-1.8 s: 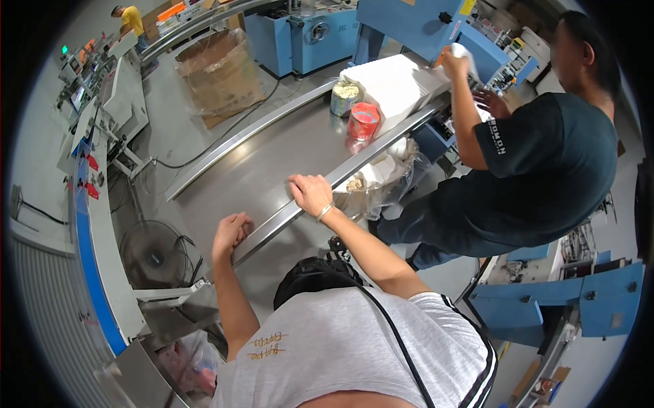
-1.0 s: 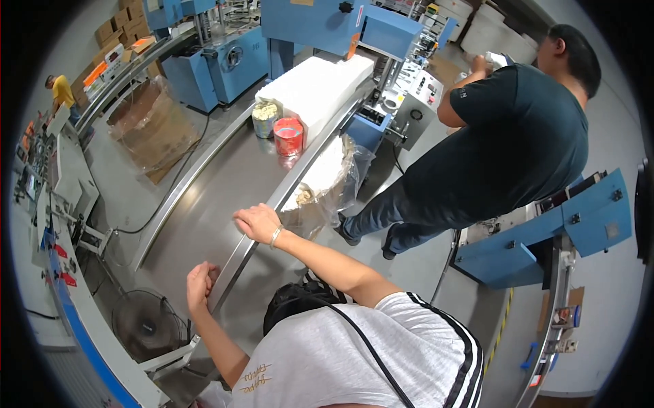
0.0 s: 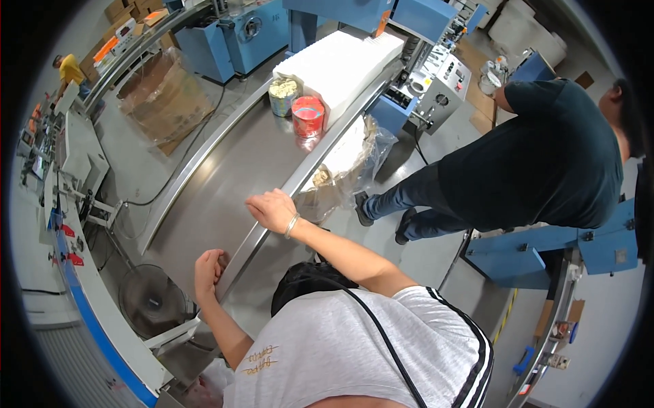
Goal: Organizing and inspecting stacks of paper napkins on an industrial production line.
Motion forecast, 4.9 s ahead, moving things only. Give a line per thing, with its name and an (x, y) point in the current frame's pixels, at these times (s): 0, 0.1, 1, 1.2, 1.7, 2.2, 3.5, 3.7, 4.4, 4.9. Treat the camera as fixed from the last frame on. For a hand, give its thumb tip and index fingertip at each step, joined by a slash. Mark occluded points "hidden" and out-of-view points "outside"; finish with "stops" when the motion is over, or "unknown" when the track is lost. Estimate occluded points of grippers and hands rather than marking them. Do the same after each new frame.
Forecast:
left hand: (216, 250)/(222, 254) (215, 252)/(222, 255) (241, 183)/(244, 192) (252, 183)/(253, 192) (262, 191)/(260, 199) (258, 193)/(256, 199) (234, 211)/(236, 214) (230, 208)/(233, 213) (237, 208)/(239, 212) (236, 213)/(237, 214)
right hand: (252, 207)/(252, 204) (252, 207)/(251, 204) (274, 182)/(271, 171) (269, 177)/(270, 170) (267, 179)/(271, 176) (264, 180)/(270, 178) (254, 212)/(254, 204) (254, 212)/(254, 206) (252, 209)/(254, 204) (273, 198)/(271, 188)

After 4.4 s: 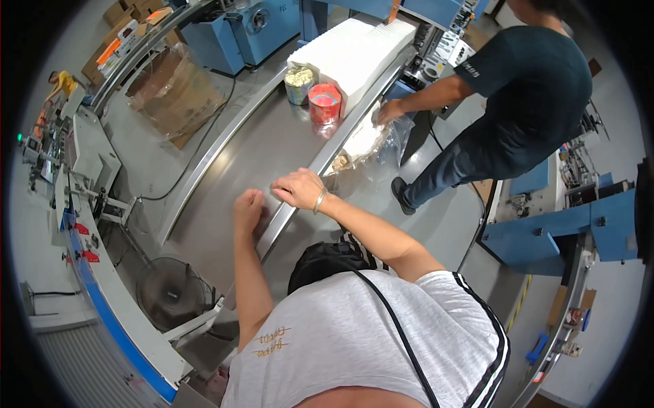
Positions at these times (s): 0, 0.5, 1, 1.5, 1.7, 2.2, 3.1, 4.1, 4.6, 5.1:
left hand: (260, 193)/(261, 197) (259, 198)/(259, 200) (287, 130)/(280, 133) (299, 121)/(291, 121) (301, 121)/(292, 122) (289, 127)/(277, 130) (294, 130)/(284, 134) (292, 136)/(279, 136) (293, 117)/(278, 118) (275, 104)/(260, 103)
right hand: (276, 192)/(278, 188) (298, 181)/(296, 171) (341, 133)/(335, 126) (323, 112)/(318, 98) (328, 111)/(323, 98) (390, 57)/(388, 53) (389, 50)/(390, 48) (385, 57)/(388, 54) (348, 114)/(338, 97) (345, 115)/(336, 107)

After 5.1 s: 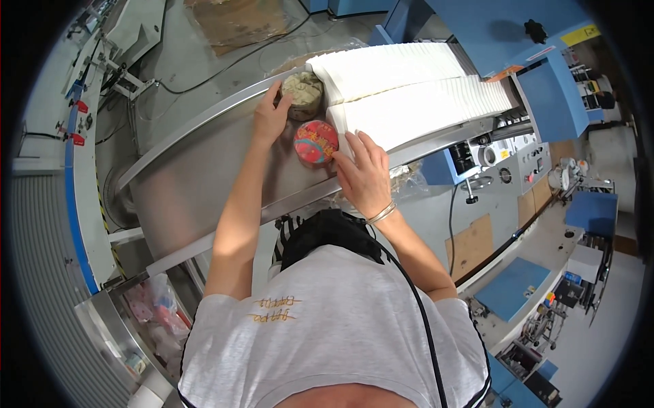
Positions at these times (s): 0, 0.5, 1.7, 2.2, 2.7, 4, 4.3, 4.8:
red cylindrical can: (316, 143) (308, 147) (274, 140) stops
left hand: (289, 96)/(277, 83) (315, 160)/(299, 124) (346, 164)/(323, 136) (346, 167)/(318, 134) (345, 167)/(316, 134) (344, 167)/(309, 136) stops
right hand: (344, 169)/(339, 155) (347, 167)/(341, 152) (408, 163)/(414, 150) (457, 132)/(466, 124) (465, 124)/(481, 117) (476, 125)/(485, 112) (476, 126)/(483, 113) (474, 127)/(479, 114)

